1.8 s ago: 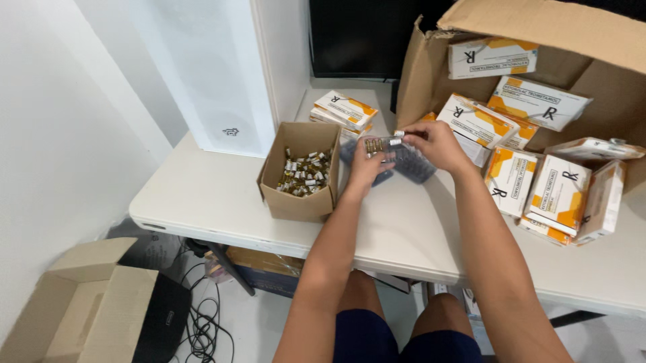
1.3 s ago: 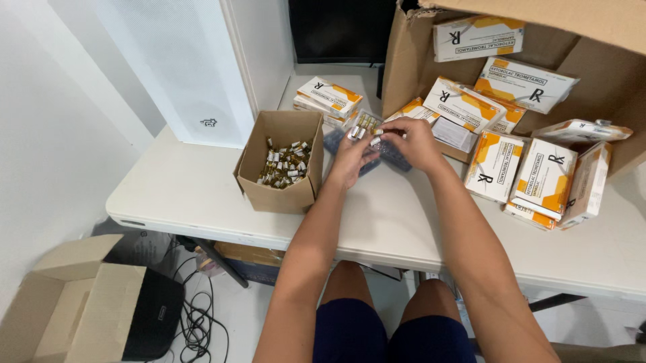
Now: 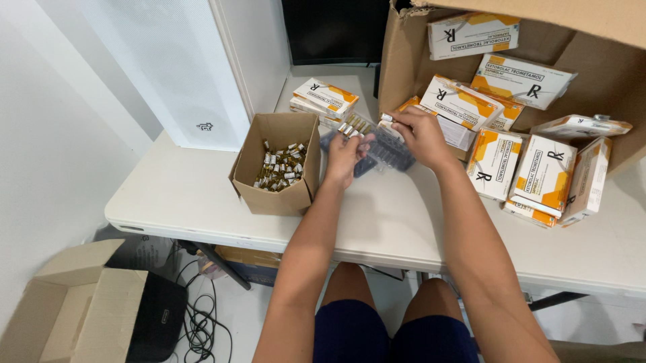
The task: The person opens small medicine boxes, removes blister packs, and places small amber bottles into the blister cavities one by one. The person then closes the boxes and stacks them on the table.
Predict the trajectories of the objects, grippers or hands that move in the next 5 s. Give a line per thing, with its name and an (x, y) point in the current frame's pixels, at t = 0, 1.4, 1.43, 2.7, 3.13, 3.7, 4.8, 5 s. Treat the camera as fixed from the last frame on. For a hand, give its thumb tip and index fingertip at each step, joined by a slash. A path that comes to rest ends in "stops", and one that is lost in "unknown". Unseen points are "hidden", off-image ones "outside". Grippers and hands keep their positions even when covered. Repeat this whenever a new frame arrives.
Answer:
clear plastic blister tray: (355, 129) (353, 123) (351, 123) (342, 120) (348, 128) (346, 131) (349, 122) (340, 122)
small amber ampoule: (386, 120) (354, 126) (353, 127) (344, 123) (346, 129) (345, 132) hidden hidden
left hand: (358, 136)/(361, 131) (360, 134)/(349, 121) (360, 134)/(350, 122) (359, 133)/(339, 118) (361, 139)/(337, 124) (361, 142)/(340, 125) (359, 142)/(342, 119) (355, 137)/(343, 117)
right hand: (392, 128)/(388, 115) (274, 177)/(275, 175) (274, 177)/(276, 175) (357, 124)/(358, 115) (280, 186)/(279, 173) (277, 179)/(278, 179) (369, 139)/(364, 133) (354, 134)/(350, 126)

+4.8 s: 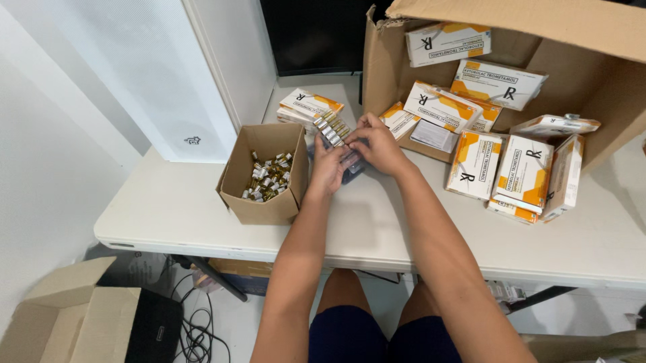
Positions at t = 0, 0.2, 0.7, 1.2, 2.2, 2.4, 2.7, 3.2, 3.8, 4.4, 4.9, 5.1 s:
small amber ampoule: hidden hidden hidden (251, 163) (339, 143) (341, 144) (338, 138) (339, 136) (341, 133) hidden hidden hidden
small amber ampoule: hidden hidden hidden hidden hidden hidden hidden hidden (265, 149) (344, 145) stops
left hand: (344, 149)/(327, 127) (340, 144)/(328, 125) (345, 148)/(323, 128) (342, 141)/(330, 126) (341, 144)/(316, 128) (341, 145)/(317, 128) (342, 145)/(316, 127) (340, 142)/(321, 129) (330, 138)/(320, 129) (339, 143)/(319, 129) (343, 145)/(318, 130) (343, 147)/(318, 130)
right hand: (353, 147)/(348, 140) (338, 142)/(333, 134) (270, 188)/(270, 183) (264, 162)/(260, 156) (347, 154)/(342, 145) (349, 151)/(347, 145) (343, 135)/(343, 129) (268, 184)/(269, 184) (274, 152)/(275, 147) (353, 144)/(352, 138) (360, 151)/(352, 147) (356, 151)/(350, 147)

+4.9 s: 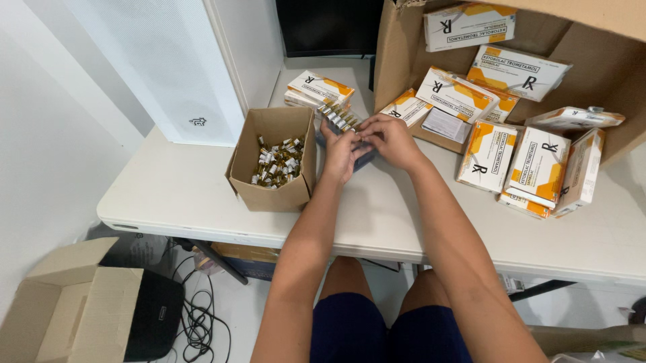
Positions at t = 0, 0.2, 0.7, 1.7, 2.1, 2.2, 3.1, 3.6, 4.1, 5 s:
clear plastic blister tray: (340, 118) (341, 118) (344, 121) (344, 120) (338, 119) (336, 118) (339, 117) (355, 119) (353, 121) (351, 107)
folded white paper leaflet: (446, 125) (446, 125) (446, 125) (446, 125) (446, 125) (446, 125) hidden hidden (448, 126) (397, 141)
small amber ampoule: hidden hidden hidden (378, 119) (359, 136) (357, 136) (356, 133) (363, 138) (364, 137) hidden
left hand: (353, 133)/(328, 116) (354, 134)/(327, 117) (353, 133)/(331, 118) (352, 135)/(326, 113) (351, 137)/(323, 114) (351, 136)/(321, 116) (356, 139)/(324, 116) (368, 149)/(339, 117) (364, 147)/(334, 118) (367, 126)/(370, 121)
right hand: (372, 139)/(363, 135) (368, 139)/(362, 135) (279, 175)/(274, 165) (381, 119)/(380, 115) (368, 135)/(366, 128) (366, 138)/(362, 131) (366, 141)/(362, 137) (373, 139)/(373, 136) (424, 132)/(432, 121) (406, 114)/(400, 104)

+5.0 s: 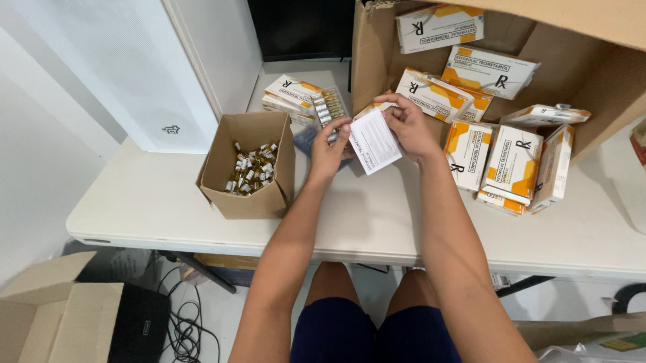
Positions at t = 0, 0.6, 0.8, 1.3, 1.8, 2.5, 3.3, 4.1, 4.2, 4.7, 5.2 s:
clear plastic blister tray: (329, 109) (335, 110) (340, 113) (316, 111) (321, 107) (330, 118) (360, 124) (386, 138) (390, 139) (404, 147) hidden
folded white paper leaflet: (374, 141) (379, 145) (378, 150) (361, 134) (361, 139) (364, 126) (354, 132) (391, 130) (395, 130) (416, 129) (431, 134)
white and orange medicine box: (434, 95) (434, 95) (434, 95) (434, 95) (434, 95) (434, 95) (434, 95) (442, 89) (441, 91) (406, 75) (383, 111)
left hand: (346, 128)/(349, 122) (357, 138)/(352, 136) (359, 140)/(355, 140) (340, 129)/(343, 132) (338, 127)/(342, 131) (346, 133)/(353, 138) (353, 140)/(342, 125) (446, 97)/(458, 78) (447, 95)/(460, 79) (400, 68)/(391, 41) (381, 138)/(383, 83)
right hand: (383, 114)/(377, 105) (369, 129)/(366, 126) (369, 128)/(364, 125) (376, 117)/(370, 126) (371, 121)/(367, 129) (378, 111)/(371, 116) (361, 129)/(358, 130) (397, 138)/(400, 129) (397, 140)/(402, 133) (415, 136)/(426, 119) (407, 118)/(419, 96)

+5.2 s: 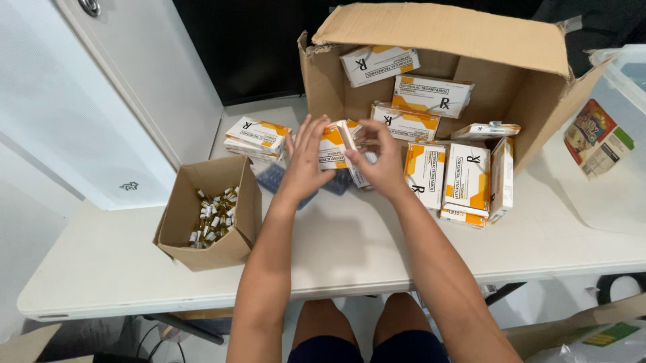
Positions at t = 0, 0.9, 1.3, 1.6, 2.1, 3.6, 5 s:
white and orange medicine box: (331, 145) (321, 146) (315, 145) (331, 127) (303, 138) (294, 144) (308, 151)
left hand: (334, 169)/(325, 120) (331, 166)/(336, 151) (329, 162)/(361, 152) (350, 174)/(352, 138) (326, 140)/(263, 108) (305, 137)/(258, 118) (321, 143)/(271, 118)
right hand: (354, 149)/(361, 128) (356, 153)/(349, 146) (345, 163)/(343, 159) (356, 155)/(348, 145) (332, 167)/(322, 153) (326, 178)/(311, 161) (323, 182)/(318, 153)

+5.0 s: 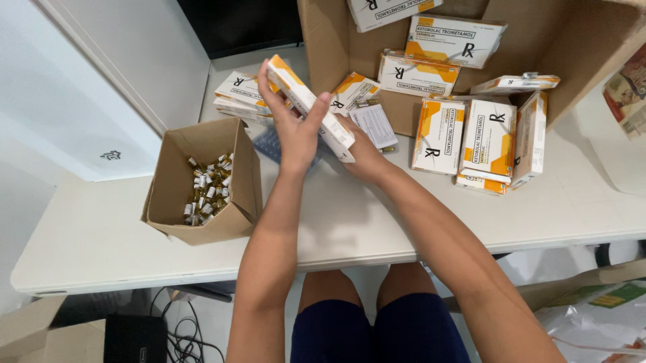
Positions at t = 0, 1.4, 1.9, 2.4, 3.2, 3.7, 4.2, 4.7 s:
clear plastic blister tray: (369, 105) (369, 105) (369, 105) (369, 105) (369, 105) (369, 105) (362, 119) (315, 131)
folded white paper leaflet: (373, 126) (373, 126) (373, 126) (373, 126) (373, 126) (363, 130) (361, 128) (309, 145)
folded white paper leaflet: hidden hidden hidden hidden (374, 95) (392, 103) stops
white and orange medicine box: (310, 107) (316, 91) (277, 106) (284, 109) (279, 113) (281, 109) (284, 110) (265, 109)
left hand: (325, 96)/(262, 64) (342, 111)/(309, 70) (261, 93)/(257, 74) (272, 90)/(264, 82) (242, 99)/(270, 86) (251, 95)/(281, 88) (251, 100)/(270, 87) (240, 108)/(252, 91)
right hand: (327, 143)/(321, 108) (365, 109)/(358, 101) (331, 130)/(331, 122) (319, 142)/(321, 127) (369, 115)/(391, 82) (362, 151)/(372, 121) (360, 145)/(372, 111) (340, 162)/(329, 124)

